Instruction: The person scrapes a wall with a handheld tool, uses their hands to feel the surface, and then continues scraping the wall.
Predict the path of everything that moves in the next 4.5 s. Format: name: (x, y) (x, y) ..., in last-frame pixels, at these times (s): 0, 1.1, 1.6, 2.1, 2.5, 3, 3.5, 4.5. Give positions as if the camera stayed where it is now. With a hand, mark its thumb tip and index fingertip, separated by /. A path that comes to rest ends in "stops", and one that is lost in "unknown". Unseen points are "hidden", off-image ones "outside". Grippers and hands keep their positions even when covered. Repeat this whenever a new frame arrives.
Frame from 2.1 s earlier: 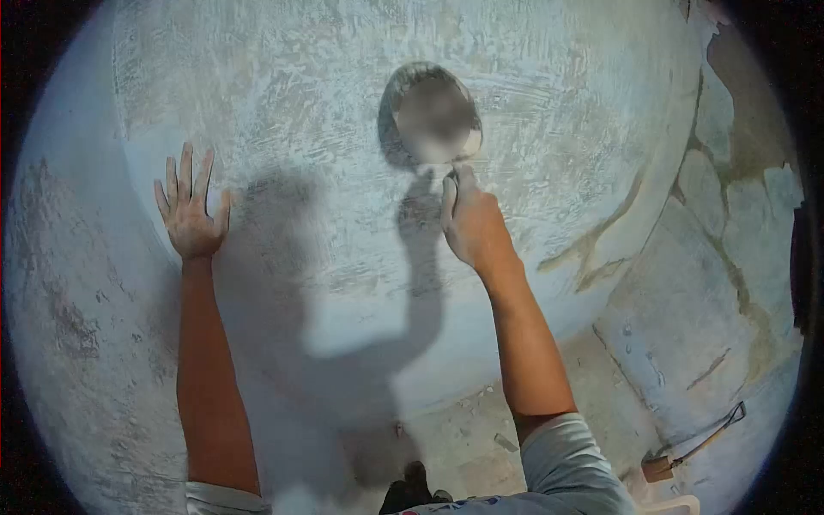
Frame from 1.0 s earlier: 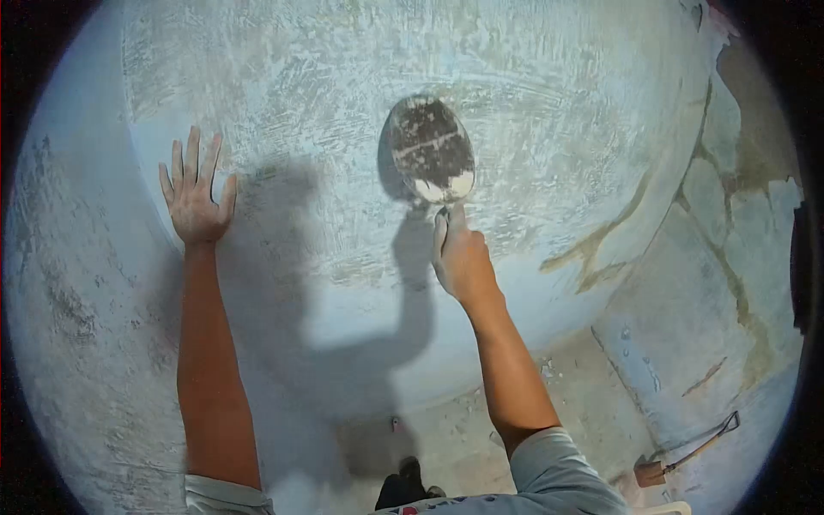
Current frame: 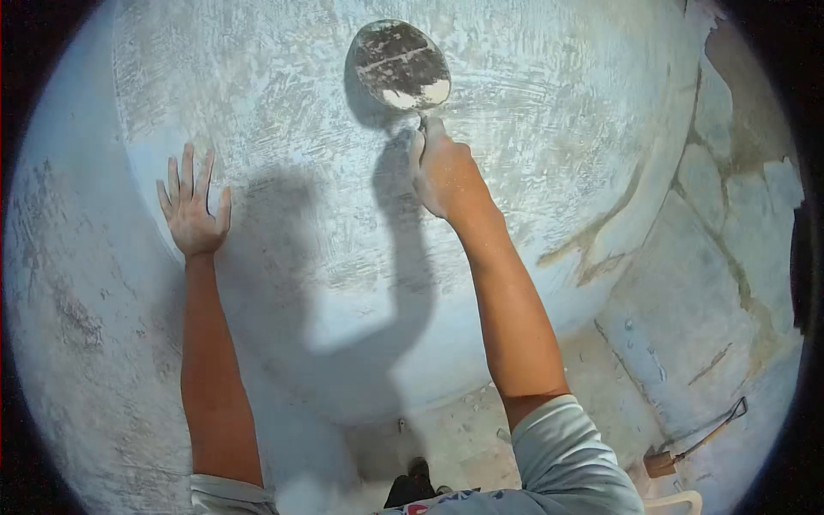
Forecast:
oval metal trowel: (407, 72) (453, 129) (447, 91) (452, 120) (456, 118) (460, 136) (463, 91) (473, 125)
right hand: (419, 142)/(431, 136) (456, 185)/(466, 177) (449, 155)/(460, 147) (459, 180)/(467, 174) (461, 175)/(469, 170) (464, 192)/(471, 191) (464, 152)/(475, 145) (479, 182)/(486, 178)

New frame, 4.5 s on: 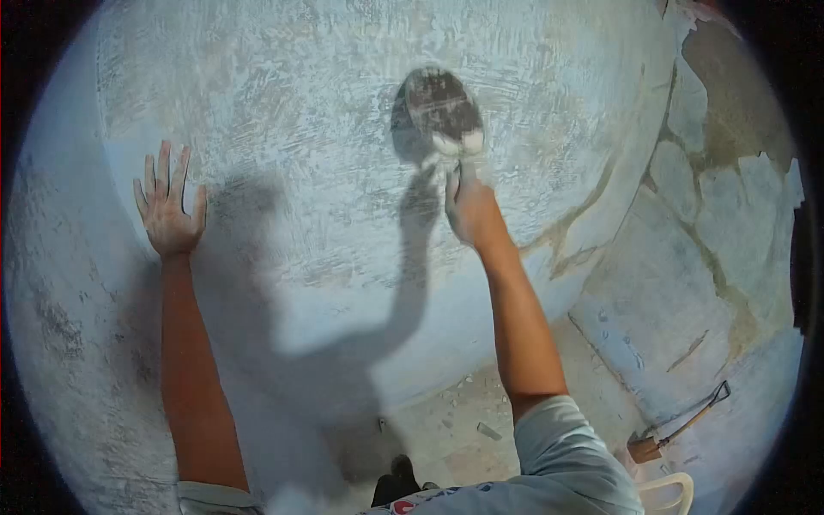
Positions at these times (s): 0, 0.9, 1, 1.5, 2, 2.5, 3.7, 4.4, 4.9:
oval metal trowel: (447, 121) (441, 135) (447, 94) (453, 89) (461, 118) (460, 134) (463, 151) (492, 102) (495, 119)
right hand: (452, 176)/(460, 173) (444, 190)/(454, 174) (449, 148)/(457, 142) (453, 145)/(459, 145) (462, 173)/(468, 175) (462, 178)/(464, 179) (462, 195)/(467, 196) (487, 145)/(493, 150) (489, 159)/(497, 169)

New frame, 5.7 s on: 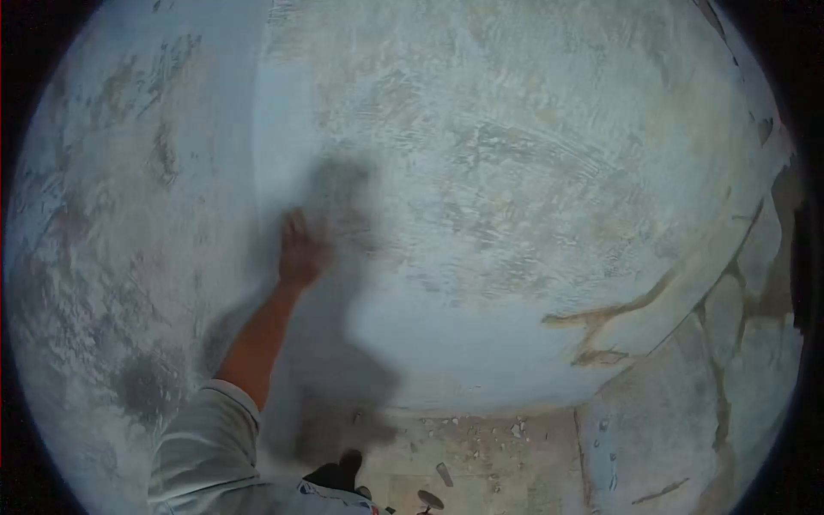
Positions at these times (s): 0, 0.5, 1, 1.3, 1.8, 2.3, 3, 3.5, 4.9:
oval metal trowel: (430, 501) (450, 445) (382, 333) (386, 309) (402, 289) (410, 280) (401, 294) (407, 284) (410, 282)
left hand: (327, 246)/(320, 216) (407, 461)/(405, 460) (392, 349)/(399, 351) (379, 319)/(385, 317) (400, 322)/(398, 294) (403, 308)/(404, 287) (398, 312)/(400, 304) (402, 294)/(405, 291) (408, 308)/(407, 292)
right hand: (419, 501)/(419, 506) (445, 472)/(454, 464) (386, 383)/(379, 392) (377, 354)/(371, 362) (390, 329)/(383, 336) (387, 322)/(388, 328) (384, 334)/(383, 339) (385, 328)/(385, 339) (391, 329)/(388, 337)

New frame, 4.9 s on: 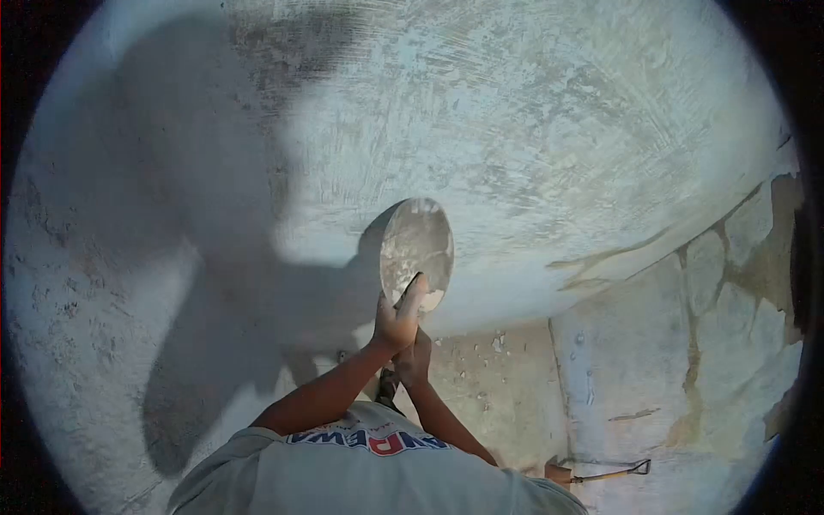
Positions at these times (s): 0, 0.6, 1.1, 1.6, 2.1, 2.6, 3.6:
oval metal trowel: (417, 259) (403, 268) (389, 263) (387, 263) (388, 259) (394, 261) (331, 298)
left hand: (423, 302)/(418, 279) (410, 304)/(410, 283) (396, 299)/(391, 280) (390, 292)/(391, 280) (391, 294)/(389, 276) (401, 302)/(398, 278) (331, 316)/(336, 310)
right hand: (401, 328)/(394, 331) (404, 328)/(397, 324) (391, 329)/(387, 326) (388, 331)/(384, 333) (384, 328)/(383, 325) (388, 329)/(384, 329) (351, 346)/(341, 333)

